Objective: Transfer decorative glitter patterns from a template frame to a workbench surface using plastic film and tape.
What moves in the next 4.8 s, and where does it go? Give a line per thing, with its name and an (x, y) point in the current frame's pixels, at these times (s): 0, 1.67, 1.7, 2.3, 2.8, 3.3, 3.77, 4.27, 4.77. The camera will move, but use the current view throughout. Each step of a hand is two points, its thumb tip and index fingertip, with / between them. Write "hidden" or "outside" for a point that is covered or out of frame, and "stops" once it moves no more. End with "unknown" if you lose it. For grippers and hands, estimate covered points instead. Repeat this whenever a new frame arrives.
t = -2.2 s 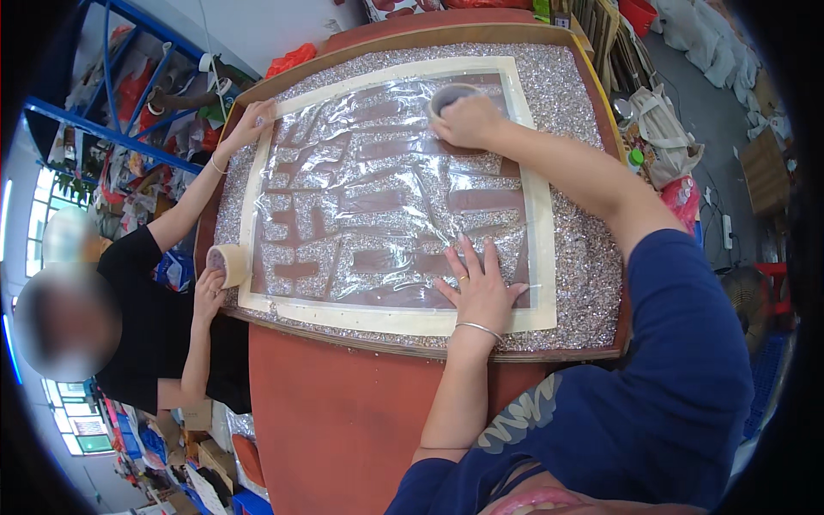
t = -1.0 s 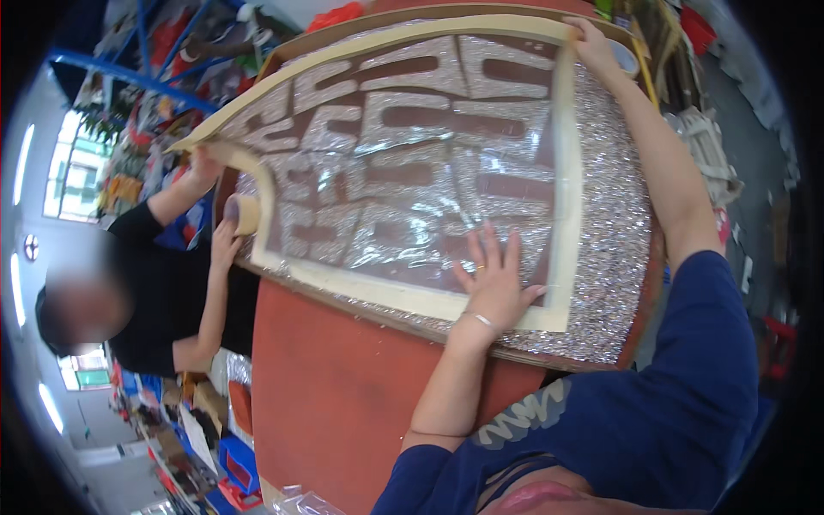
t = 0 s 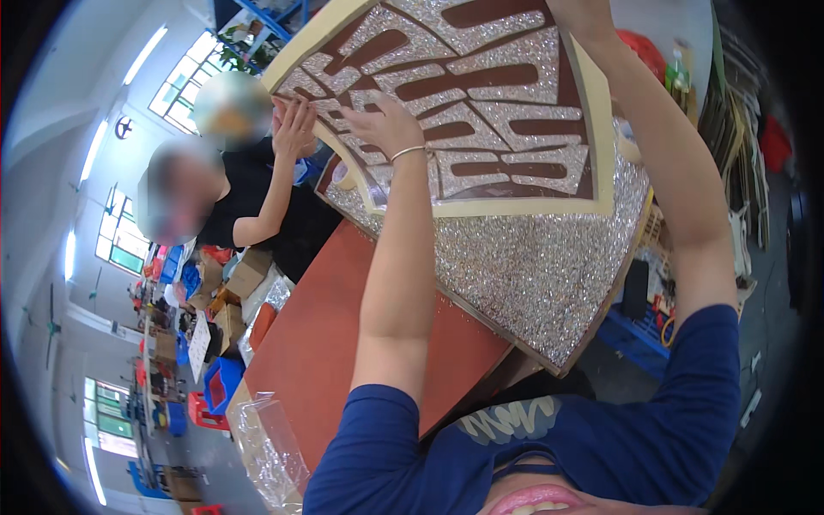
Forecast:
brown template with tape border: (457, 103) (357, 331) (354, 332) (357, 357) (358, 351) (354, 347) (358, 345) (354, 359) (360, 348)
clear film with glitter patterns: (457, 103) (362, 326) (358, 329) (361, 354) stops
left hand: (424, 100)/(400, 104) (360, 340)/(395, 318) (352, 353)/(386, 331) (329, 463)/(344, 448) (343, 461)/(347, 451) (357, 455)/(353, 453) (353, 457)/(358, 455) (349, 448)/(348, 450) (355, 454)/(354, 457)
right hand: outside (343, 463)/(327, 453) (343, 464)/(329, 455) (414, 454)/(394, 445) (354, 465)/(355, 457) (346, 457)/(358, 448) (347, 448)/(356, 447) (351, 439)/(360, 439) (352, 398)/(364, 404)

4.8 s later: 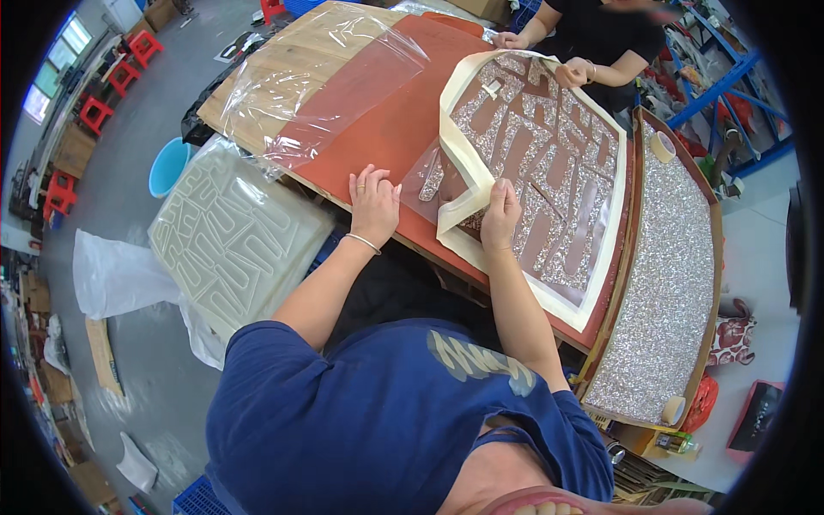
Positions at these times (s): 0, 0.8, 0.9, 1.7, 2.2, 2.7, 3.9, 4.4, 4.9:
brown template with tape border: (538, 174) (524, 171) (526, 166) (551, 161) (529, 167) (526, 167) (554, 173) (541, 177) (519, 175)
left hand: (398, 190)/(389, 188) (407, 212)/(421, 200) (407, 212)/(423, 201) (435, 181)/(430, 172) (471, 198)/(480, 177) (477, 202)/(484, 177) (445, 199)/(453, 192) (483, 158)/(486, 160) (479, 157)/(485, 158)
right hand: (502, 182)/(491, 195) (433, 218)/(438, 216) (437, 217)/(439, 217) (495, 188)/(496, 190) (493, 215)/(494, 209) (485, 217)/(488, 219) (569, 220)/(566, 210) (496, 251)/(490, 234) (492, 179)/(507, 162)

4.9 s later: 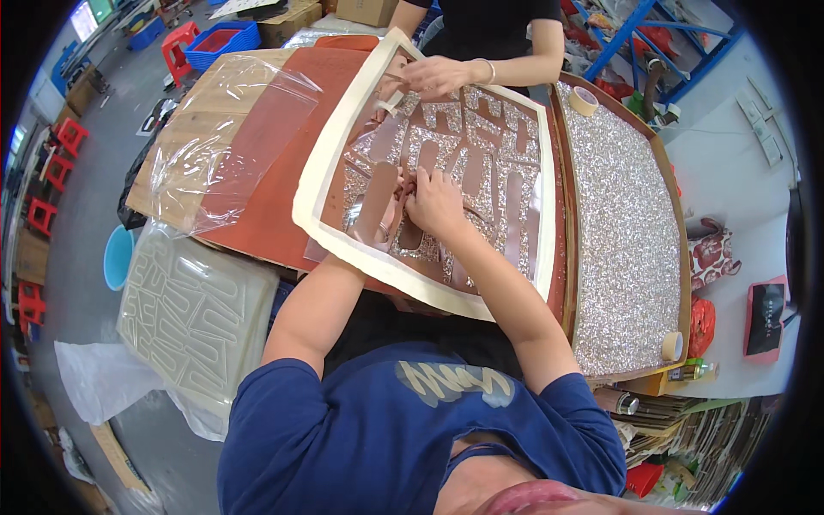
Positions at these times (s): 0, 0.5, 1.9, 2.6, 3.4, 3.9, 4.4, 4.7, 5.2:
brown template with tape border: (438, 180) (441, 169) (494, 172) (439, 181) (445, 165) (437, 163) (437, 163) (438, 169) (437, 169)
left hand: (393, 176)/(400, 174) (417, 184)/(416, 179) (450, 226)/(444, 198) (437, 210)/(433, 193) (450, 159)/(452, 160) (452, 156)/(444, 143) (461, 155)/(458, 145) (486, 177)/(482, 159) (489, 189)/(482, 159)
right hand: (412, 193)/(423, 171) (433, 174)/(437, 169) (576, 222)/(571, 225) (478, 198)/(477, 195) (471, 204)/(468, 194) (511, 145)/(515, 141) (483, 145)/(478, 129) (507, 199)/(500, 177) (499, 208)/(500, 201)

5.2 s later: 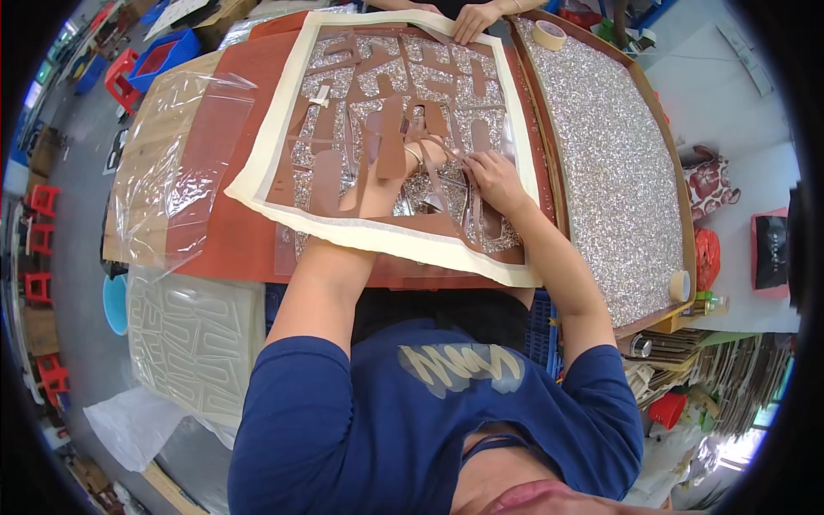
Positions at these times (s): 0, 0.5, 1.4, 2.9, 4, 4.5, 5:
brown template with tape border: (393, 139) (401, 143) (399, 155) (407, 150) (407, 120) (405, 146) (407, 146)
left hand: (456, 147)/(442, 115) (466, 182)/(452, 138) (464, 183)/(463, 159) (491, 203)/(483, 163) (502, 224)/(481, 172) (510, 223)/(502, 206) (500, 203)/(515, 178)
right hand: (470, 167)/(470, 159) (477, 267)/(480, 218) (498, 235)/(498, 230) (520, 263)/(520, 248) (557, 188)/(555, 188) (552, 226)/(542, 214) (561, 230)/(552, 217)

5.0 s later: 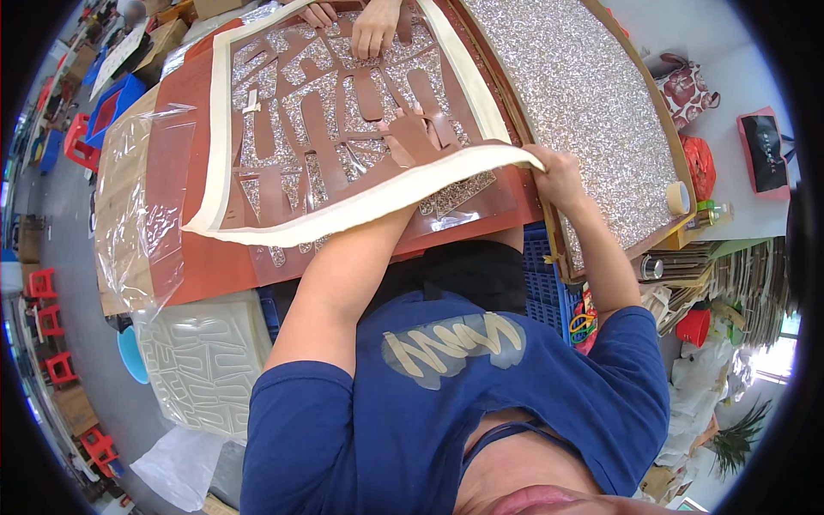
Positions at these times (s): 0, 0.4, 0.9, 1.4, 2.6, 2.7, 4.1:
brown template with tape border: (350, 118) (364, 106) (344, 103) (354, 116) (355, 126) (354, 127) (343, 125)
left hand: (464, 152)/(469, 122) (472, 162)/(456, 114) (471, 167)/(433, 114) (456, 165)/(434, 120) (437, 189)/(442, 154) (438, 190)/(442, 154) (429, 138)/(432, 132)
right hand: (532, 165)/(519, 153) (570, 129)/(561, 113) (534, 105)/(525, 90) (500, 139)/(489, 129) (525, 149)/(505, 150) (520, 150)/(504, 152) (509, 143)/(482, 136)

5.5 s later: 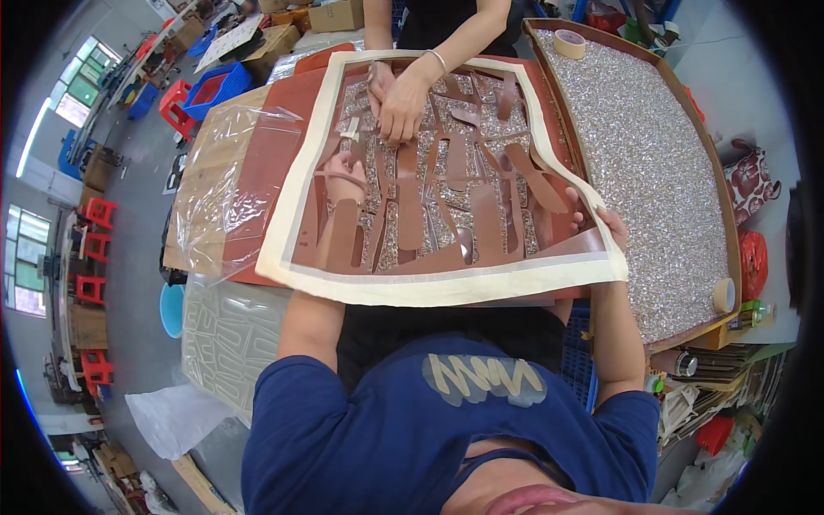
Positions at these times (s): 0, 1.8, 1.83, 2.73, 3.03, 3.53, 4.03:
brown template with tape border: (431, 180) (450, 184) (449, 184) (461, 179) (474, 176) (481, 166) (485, 171)
left hand: (360, 161)/(346, 154) (382, 158)/(372, 151) (385, 159)/(376, 154) (407, 129)/(424, 134) (400, 132)/(426, 119) (440, 115)/(450, 112) (459, 121)/(464, 121)
right hand: (603, 212)/(577, 188) (590, 213)/(567, 200) (587, 213)/(564, 201) (613, 202)/(590, 187) (617, 207)/(596, 191) (578, 212)/(553, 199) (586, 204)/(573, 188)

